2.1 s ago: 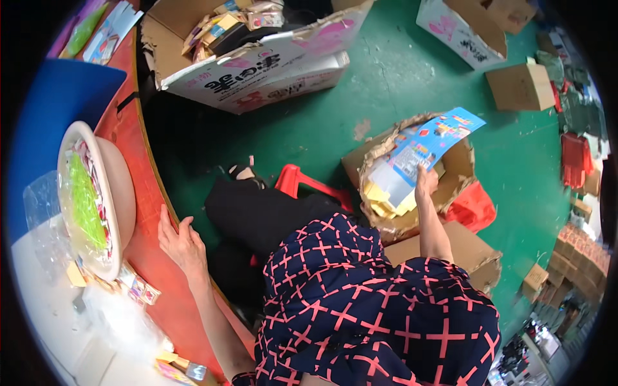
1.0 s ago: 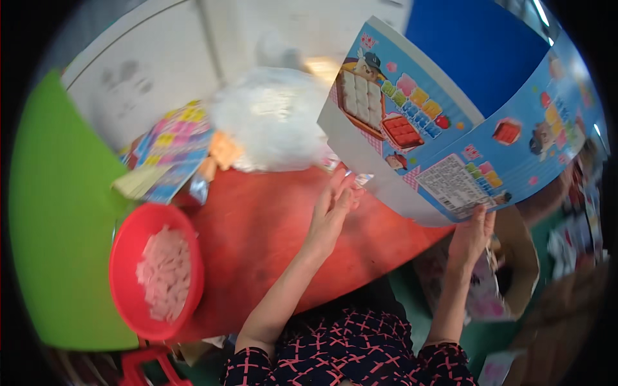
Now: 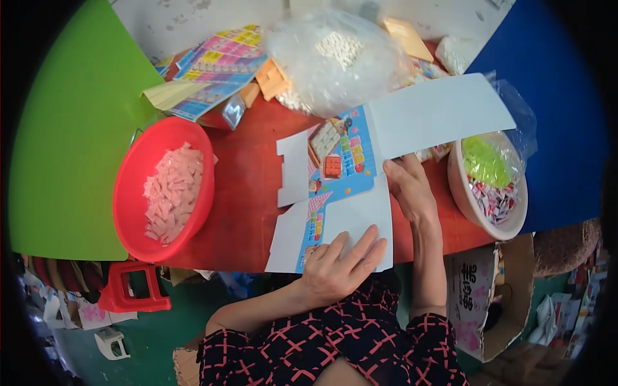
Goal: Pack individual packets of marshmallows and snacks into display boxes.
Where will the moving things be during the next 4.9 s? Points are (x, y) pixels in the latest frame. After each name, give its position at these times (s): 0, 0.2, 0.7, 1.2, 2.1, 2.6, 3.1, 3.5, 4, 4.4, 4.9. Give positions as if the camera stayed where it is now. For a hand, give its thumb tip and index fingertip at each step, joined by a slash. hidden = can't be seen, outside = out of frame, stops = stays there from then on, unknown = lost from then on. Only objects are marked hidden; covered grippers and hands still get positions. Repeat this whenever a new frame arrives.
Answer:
blue printed cardboard display box: (352, 183) (353, 183) (353, 183) (364, 176) (389, 180) (374, 175) (388, 174) (381, 185) (373, 171) (370, 185) (365, 183)
left hand: (366, 255)/(379, 241) (376, 262)/(384, 233) (363, 179)/(376, 153) (346, 171)/(346, 152) (336, 218)/(311, 181) (305, 180)/(320, 175) (320, 202)/(334, 185) (297, 164)/(327, 156) (308, 162)/(327, 157) (304, 172)/(326, 163) (310, 162)/(320, 136)
right hand: (386, 161)/(383, 147) (387, 171)/(380, 168) (392, 166)/(385, 170) (397, 140)/(400, 155) (443, 148)/(443, 143) (440, 174)/(438, 165) (449, 192)/(442, 169) (431, 206)/(430, 172) (422, 186)/(421, 154) (414, 203)/(411, 165) (409, 210)/(407, 172)

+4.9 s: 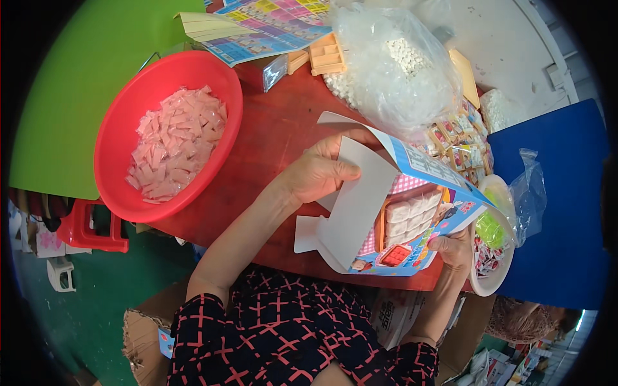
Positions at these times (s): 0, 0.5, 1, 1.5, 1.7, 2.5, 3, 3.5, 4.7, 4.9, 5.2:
blue printed cardboard display box: (401, 207) (394, 199) (338, 150) (385, 182) (379, 178) (364, 189) (374, 186) (378, 195) (381, 235) (384, 244) (380, 238)
left hand: (360, 168)/(374, 140) (360, 161)/(353, 148) (263, 99)/(288, 102) (315, 122)/(345, 125) (321, 116)/(355, 120) (321, 144)/(334, 142) (317, 152)/(335, 146) (330, 151)/(345, 151) (363, 166)/(367, 179) (373, 175)/(373, 190) (376, 164)/(374, 177)
right hand: (429, 248)/(435, 208) (417, 229)/(423, 200) (508, 243)/(491, 207) unknown

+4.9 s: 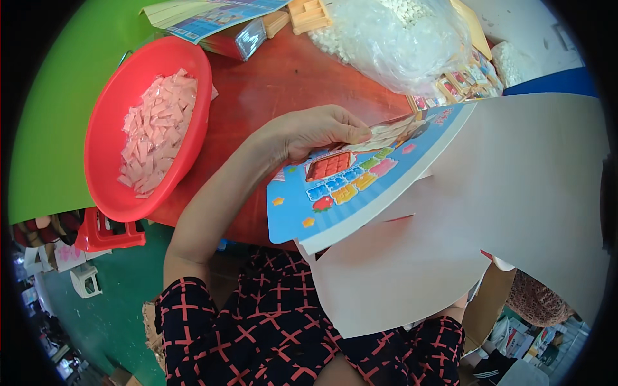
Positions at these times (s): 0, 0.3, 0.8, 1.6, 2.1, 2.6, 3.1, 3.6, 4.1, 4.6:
blue printed cardboard display box: (391, 212) (387, 205) (384, 162) (395, 144) (369, 152) (366, 155) (368, 162) (350, 170) (351, 168) (350, 164)
left hand: (370, 133)/(373, 150) (373, 120)/(373, 135) (294, 120)/(323, 139) (296, 119)/(333, 121) (308, 143)/(311, 142) (299, 144)/(307, 149) (302, 147)/(303, 145) (307, 151)/(302, 145) (294, 156)/(274, 140) (311, 181)/(313, 164)
right hand: (413, 141)/(388, 131) (406, 158)/(383, 150) (419, 163)/(397, 150) unknown

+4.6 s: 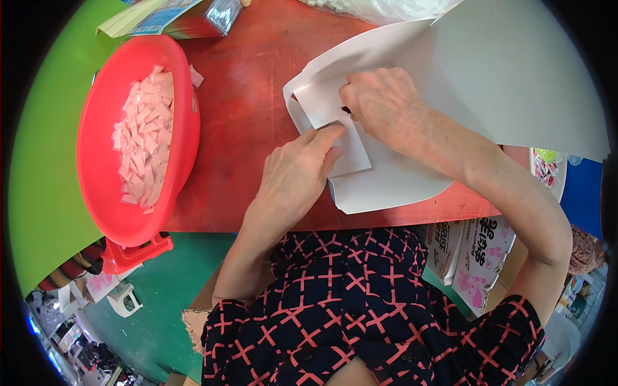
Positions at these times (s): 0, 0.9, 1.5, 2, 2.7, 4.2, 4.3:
left hand: (335, 152)/(335, 132) (320, 161)/(320, 146) (328, 165)/(325, 136) (334, 169)/(334, 134) (326, 138)/(327, 123) (328, 135)/(320, 135) (328, 135)/(320, 135)
right hand: (365, 114)/(356, 113) (367, 115)/(358, 115) (362, 111)/(365, 110) (365, 120)/(364, 116) (372, 119)/(362, 116) (361, 117)/(369, 113) (363, 120)/(371, 116)

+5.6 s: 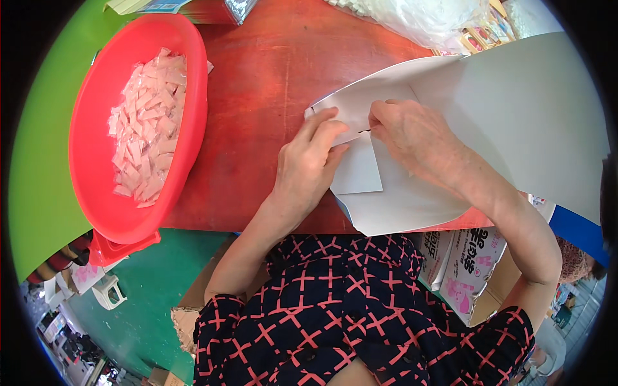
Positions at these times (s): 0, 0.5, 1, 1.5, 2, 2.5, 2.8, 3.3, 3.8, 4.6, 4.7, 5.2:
blue printed cardboard display box: (391, 150) (395, 158) (390, 154) (388, 151) (392, 157) (400, 164) (387, 151) (383, 117) (364, 81) (367, 79) (344, 52) (334, 56)
left hand: (341, 143)/(337, 139) (337, 172)/(332, 165) (332, 156)/(331, 155) (326, 164)/(332, 152) (335, 165)/(340, 155) (340, 174)/(343, 167) (355, 170)/(370, 149) (351, 144)/(356, 130) (370, 153)/(380, 134) (314, 211)/(312, 182) (350, 179)/(349, 156) (327, 206)/(332, 195)
right hand: (377, 132)/(389, 128) (377, 145)/(386, 136) (376, 142)/(383, 136) (375, 140)/(383, 135) (385, 133)/(388, 124) (486, 257)/(494, 239) (449, 234)/(465, 198) (460, 192)/(464, 104) (448, 85)/(440, 53) (448, 86)/(442, 56) (417, 77)/(415, 48) (466, 56)/(489, 51)

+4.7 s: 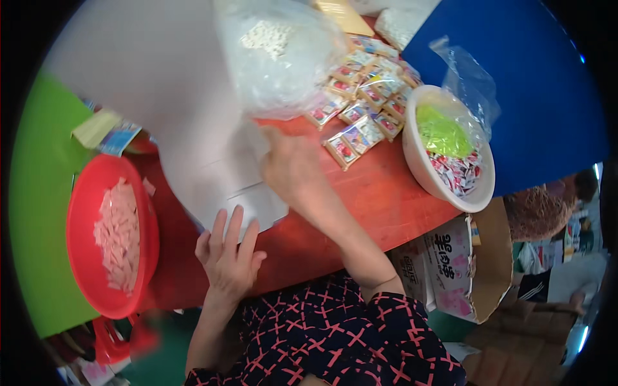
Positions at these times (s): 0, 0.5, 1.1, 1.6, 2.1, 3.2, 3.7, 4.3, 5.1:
blue printed cardboard display box: (217, 164) (207, 172) stops
stack of marshmallow tray packets: (325, 108) (325, 108) (325, 108) (291, 164) (307, 192) (343, 184) (354, 130) (351, 157) (298, 174)
marshmallow packet with purple label: (353, 141) (353, 141) (353, 141) (353, 141) (374, 185) (351, 163) hidden hidden hidden
marshmallow packet with yellow label: hidden hidden hidden hidden (389, 122) (389, 122) (389, 122) (389, 122) (355, 150)
left hand: (252, 248)/(245, 232) (244, 271)/(243, 263) (312, 142)/(313, 127) (268, 164)/(262, 153) (297, 187)/(292, 176) (318, 200)/(309, 172) (350, 150)/(331, 131) (346, 181)/(326, 141) (318, 204)/(295, 172)
right hand: (275, 155)/(271, 132) (344, 100)/(363, 83) (333, 136)/(342, 125) (333, 158)/(358, 140) (367, 201)/(395, 171) (343, 198)/(356, 159) (337, 163)/(349, 137) (340, 178)/(345, 145) (349, 164)/(370, 139)

